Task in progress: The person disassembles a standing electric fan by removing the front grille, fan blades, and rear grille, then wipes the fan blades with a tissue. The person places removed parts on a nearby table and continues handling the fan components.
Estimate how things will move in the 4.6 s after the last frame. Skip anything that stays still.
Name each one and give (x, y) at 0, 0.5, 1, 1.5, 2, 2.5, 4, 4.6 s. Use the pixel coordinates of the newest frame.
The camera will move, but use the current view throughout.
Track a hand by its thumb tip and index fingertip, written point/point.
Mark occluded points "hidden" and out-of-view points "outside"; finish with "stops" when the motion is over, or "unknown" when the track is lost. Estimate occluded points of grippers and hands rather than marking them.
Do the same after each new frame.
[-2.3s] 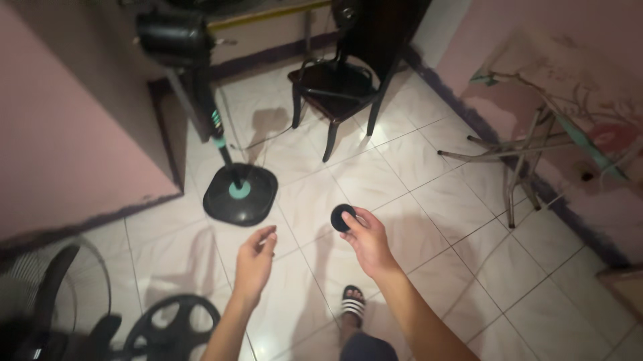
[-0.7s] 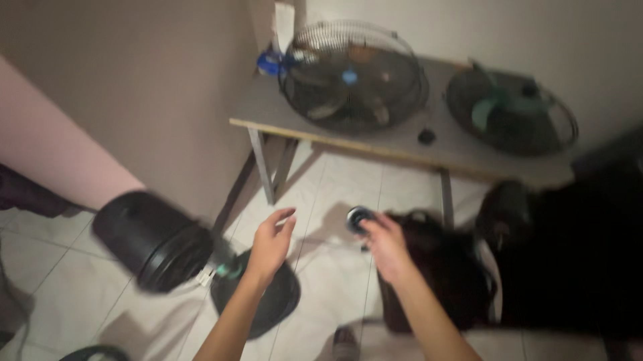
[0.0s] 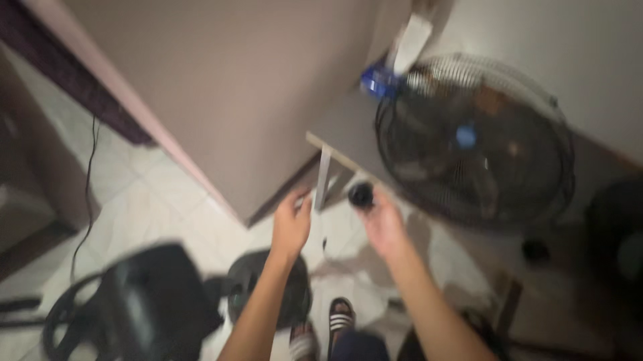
small round black blade cap: (362, 195) (353, 167) (347, 161) (348, 158) (347, 166) stops
left hand: (308, 198)/(306, 190) (315, 180)/(312, 175) (312, 174)/(310, 171) (309, 174)/(307, 172) (306, 163)/(297, 154) (236, 207)/(220, 192) outside outside
right hand: (376, 192)/(366, 190) (353, 160)/(354, 160) (341, 164)/(349, 155) (344, 164)/(349, 149) (335, 153)/(342, 138) (302, 178)/(300, 158) outside outside

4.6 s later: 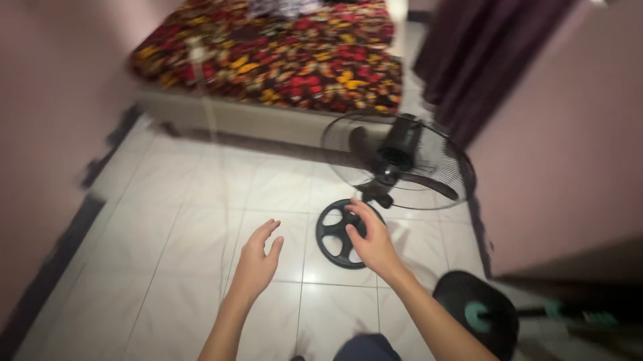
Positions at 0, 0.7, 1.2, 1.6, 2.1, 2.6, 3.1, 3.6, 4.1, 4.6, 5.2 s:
dark translucent three-blade fan propeller: (387, 175) (387, 175) (385, 177) (386, 183) (407, 207) (426, 236) outside outside outside outside outside
left hand: (281, 232)/(277, 216) (331, 169)/(334, 158) (335, 157)/(341, 149) (337, 157)/(344, 151) (348, 162)/(354, 160) (371, 187)/(377, 188) (486, 279)/(501, 261) outside outside outside outside
right hand: (347, 223)/(346, 204) (359, 181)/(398, 174) (369, 169)/(398, 177) (369, 174)/(393, 183) (389, 199)/(425, 205) (406, 229)/(449, 230) (500, 352)/outside outside outside outside outside

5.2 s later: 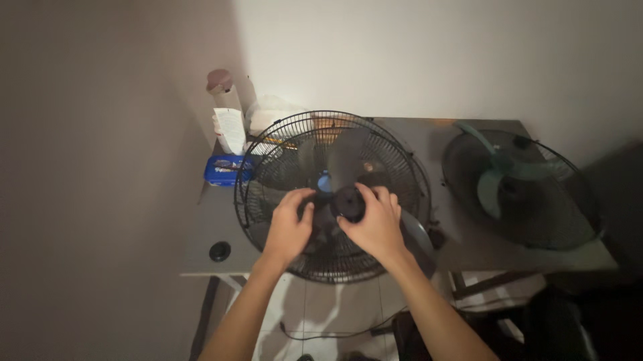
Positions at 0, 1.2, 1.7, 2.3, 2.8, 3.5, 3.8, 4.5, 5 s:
dark translucent three-blade fan propeller: (350, 203) (286, 174) hidden hidden hidden hidden hidden hidden hidden
left hand: (308, 205)/(310, 193) (232, 179)/(229, 168) outside unknown
right hand: (341, 223)/(357, 187) (260, 154)/(262, 133) outside unknown

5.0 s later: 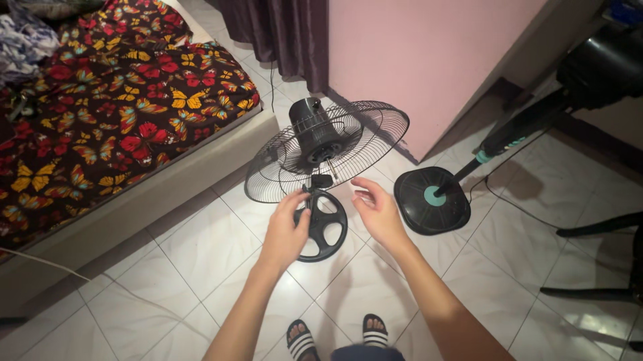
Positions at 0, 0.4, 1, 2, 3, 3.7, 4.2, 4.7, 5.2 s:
left hand: (308, 210)/(307, 194) (307, 190)/(301, 174) (321, 167)/(317, 149) (320, 160)/(315, 146) (351, 149)/(349, 132) (357, 150)/(364, 131) (357, 150)/(363, 130) (360, 149)/(363, 130) (368, 146)/(375, 133)
right hand: (354, 198)/(354, 181) (354, 176)/(348, 158) (358, 154)/(356, 136) (358, 150)/(356, 131) (390, 140)/(398, 119) (394, 128)/(399, 119) (395, 129)/(399, 120) (389, 127)/(390, 119) (407, 108)/(380, 128)

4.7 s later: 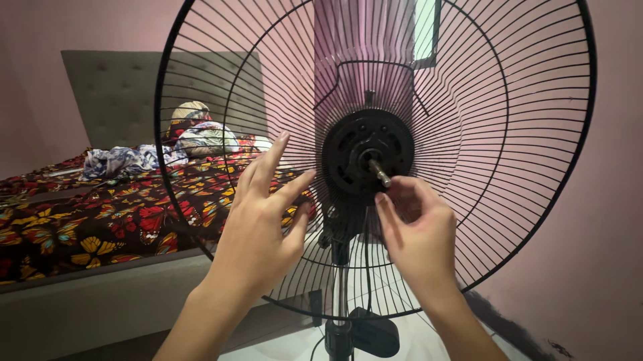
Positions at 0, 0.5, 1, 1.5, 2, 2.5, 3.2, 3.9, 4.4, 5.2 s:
black standing fan with wire rear grille and wheel-shaped base: (368, 146) (368, 146) (368, 146) (368, 146) (280, 201) (278, 188) (273, 178) (305, 192) (303, 196) (312, 205)
black grille locking ring: (368, 154) (368, 154) (368, 154) (368, 154) (368, 154) (368, 154) (368, 154) (368, 154) (304, 207) (296, 199)
left hand: (308, 211)/(312, 175) (295, 185)/(300, 156) (225, 74)/(223, 13) (267, 223)/(279, 160) (284, 231)/(295, 188) (293, 202)/(311, 171) (273, 200)/(302, 165) (295, 199)/(335, 171) (292, 198)/(323, 175) (313, 184)/(333, 158)
right hand: (379, 197)/(384, 188) (413, 172)/(371, 203) (353, 228)/(332, 254) (359, 297)/(345, 299) (357, 316)/(347, 313) (359, 292)/(350, 292) (364, 305)/(360, 303) (352, 279)/(335, 284) (345, 292)/(334, 295) (347, 268)/(332, 278)

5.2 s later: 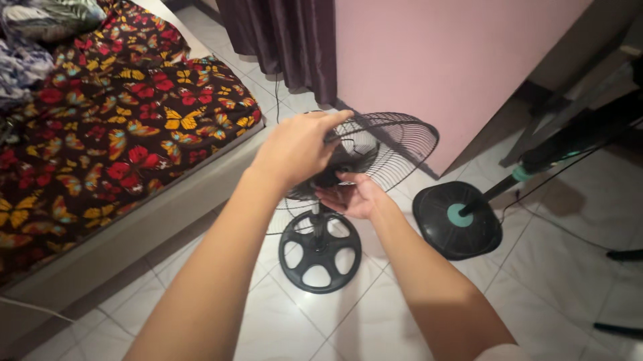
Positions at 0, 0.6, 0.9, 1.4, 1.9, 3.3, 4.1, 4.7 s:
black standing fan with wire rear grille and wheel-shaped base: (329, 158) (347, 172) (347, 170) (346, 175) (345, 170) stops
black grille locking ring: (334, 174) (359, 188) (358, 187) (352, 192) (355, 186) stops
left hand: (333, 146)/(346, 115) (331, 143)/(358, 119) (332, 141)/(358, 118) (335, 148)/(358, 124) (336, 149)/(357, 126) (334, 148)/(357, 124) stops
right hand: (339, 178)/(326, 186) (341, 179)/(327, 183) (340, 177)/(329, 183) (343, 185)/(339, 194) (343, 181)/(327, 189) (356, 179)/(341, 188) (352, 179)/(337, 190) (355, 181)/(342, 192)

